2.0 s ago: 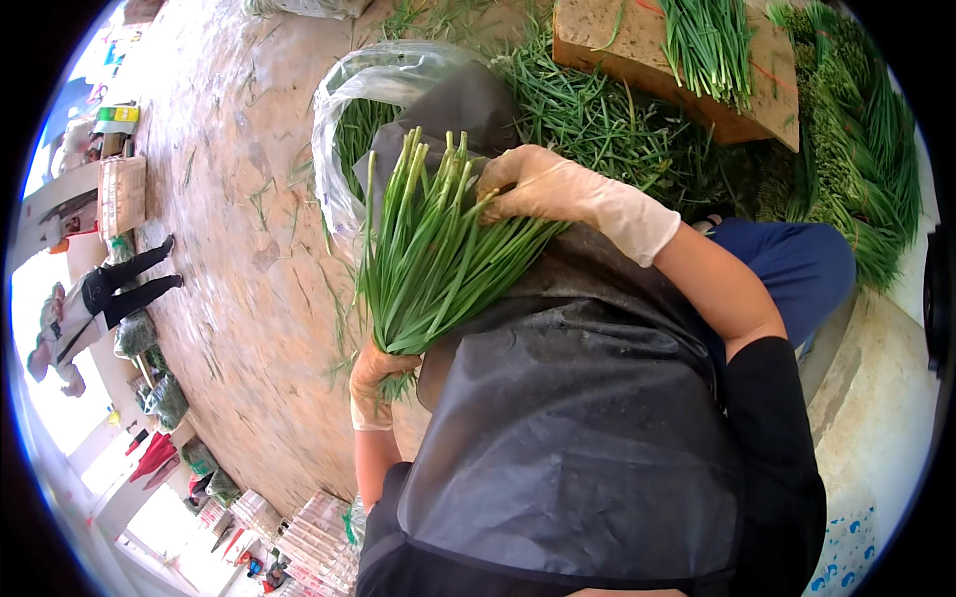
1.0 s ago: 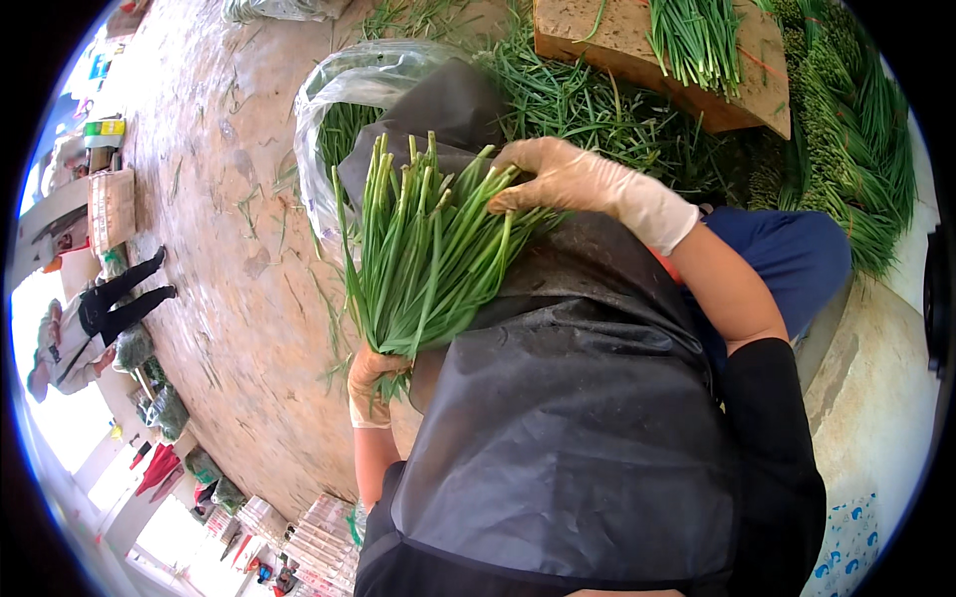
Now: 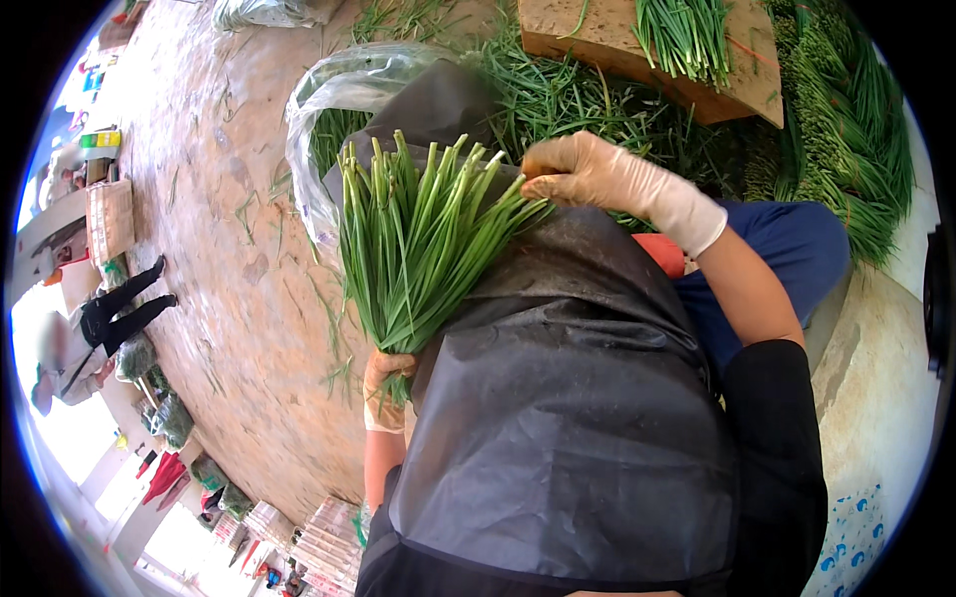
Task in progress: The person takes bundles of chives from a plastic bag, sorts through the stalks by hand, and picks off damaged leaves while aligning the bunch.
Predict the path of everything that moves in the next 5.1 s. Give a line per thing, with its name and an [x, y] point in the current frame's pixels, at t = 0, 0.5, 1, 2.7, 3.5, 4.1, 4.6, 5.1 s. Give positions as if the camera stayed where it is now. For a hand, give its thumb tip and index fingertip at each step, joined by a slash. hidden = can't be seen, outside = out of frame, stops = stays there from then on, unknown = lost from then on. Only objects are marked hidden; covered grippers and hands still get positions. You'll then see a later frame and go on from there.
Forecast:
bunch of green chives: [418, 254] [418, 249] [416, 246] [416, 241] [422, 242] [426, 240] [437, 232] [434, 240]
left hand: [414, 369]/[416, 321] [420, 367]/[421, 319] [420, 362]/[421, 314] [414, 361]/[419, 321] [424, 347]/[429, 304] stops
right hand: [529, 174]/[530, 172] [478, 170]/[478, 172] [453, 171]/[459, 116] [521, 195]/[512, 183] [459, 210]/[468, 153] [454, 195]/[456, 176] [484, 199]/[506, 179] [461, 184]/[479, 159]

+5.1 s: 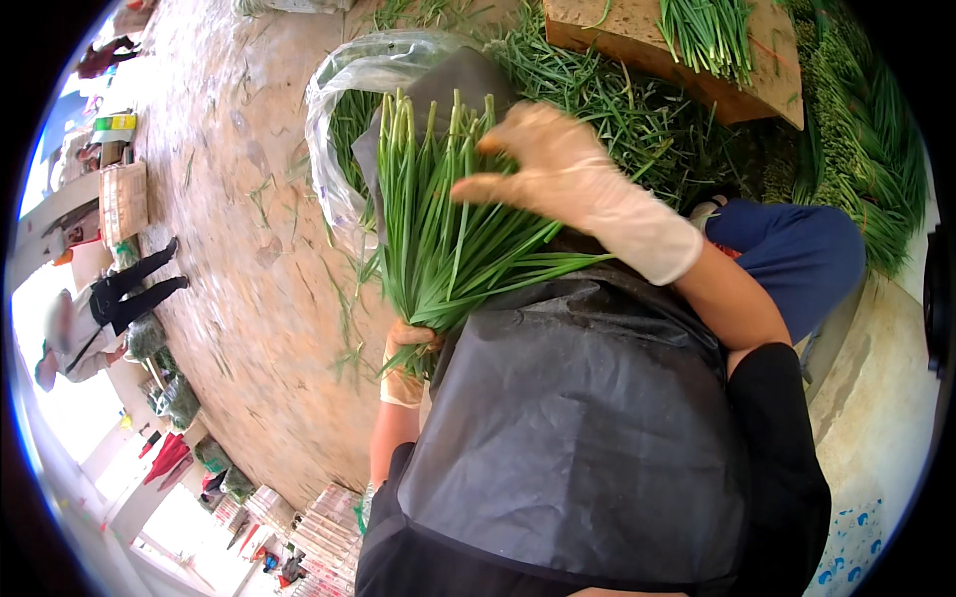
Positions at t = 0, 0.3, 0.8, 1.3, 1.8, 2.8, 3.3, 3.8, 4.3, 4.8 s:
bunch of green chives: [451, 227] [462, 223] [467, 222] [452, 240] [463, 222] [467, 219] [464, 220] [444, 231] [458, 227] [455, 192]
left hand: [436, 335]/[440, 293] [435, 338]/[441, 296] [439, 334]/[444, 293] [452, 326]/[457, 285] [446, 330]/[450, 290] [445, 329]/[449, 289] [445, 326]/[448, 285] [451, 336]/[452, 296] [439, 325]/[439, 282] [400, 307]/[414, 268]
right hand: [482, 167]/[501, 144] [595, 71]/[603, 67] [543, 80]/[551, 79] [458, 224]/[458, 191] [617, 77]/[601, 50] [584, 74]/[601, 57] [574, 80]/[581, 47] [515, 166]/[519, 161] [489, 141]/[480, 96] [454, 290]/[361, 242]

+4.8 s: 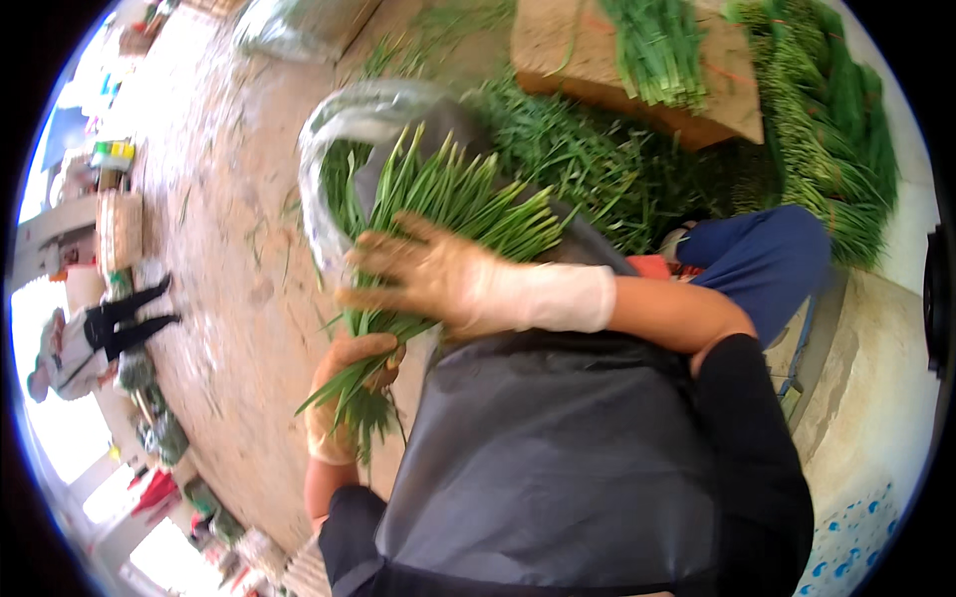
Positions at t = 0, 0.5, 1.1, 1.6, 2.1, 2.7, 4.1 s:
bunch of green chives: [433, 231] [607, 63] outside outside [522, 29] [482, 70] [394, 73]
left hand: [385, 335]/[398, 302] [446, 15]/[496, 12] outside outside outside [418, 9]/outside [326, 42]/[343, 33]
right hand: [434, 321]/[350, 275] outside outside outside outside [588, 99]/[594, 28] [501, 120]/[507, 101]

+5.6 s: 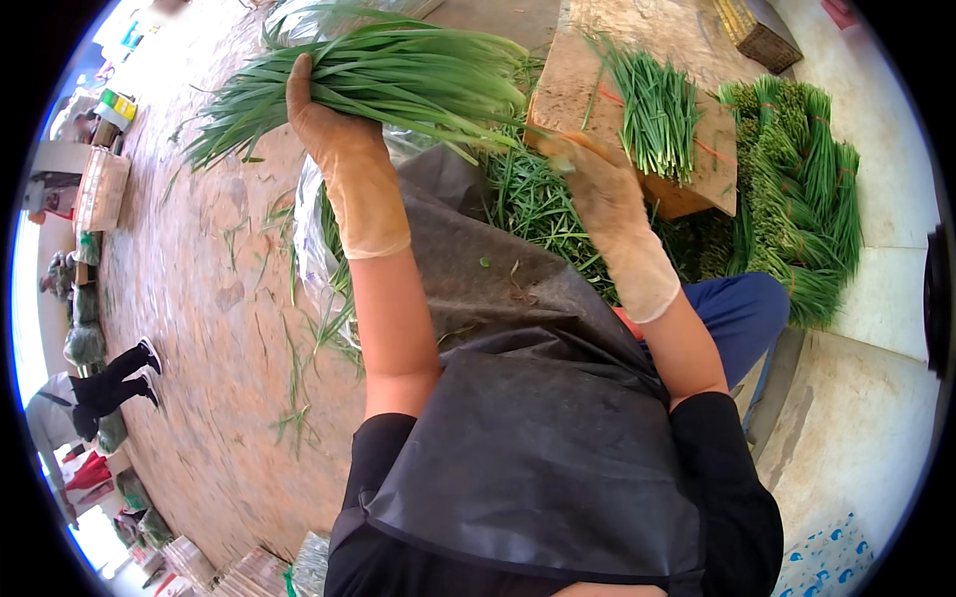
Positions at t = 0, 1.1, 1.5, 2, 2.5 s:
bunch of green chives: [381, 82] [394, 52] [396, 55] [379, 101] [363, 84]
left hand: [298, 63]/[324, 41] [330, 38]/[342, 28] [327, 46]/[346, 29] [300, 84]/[318, 27] [299, 96]/[322, 35]
right hand: [565, 149]/[551, 150] [540, 77]/[549, 63] [497, 100]/[503, 103] [538, 145]/[582, 52] [476, 145]/[507, 50]

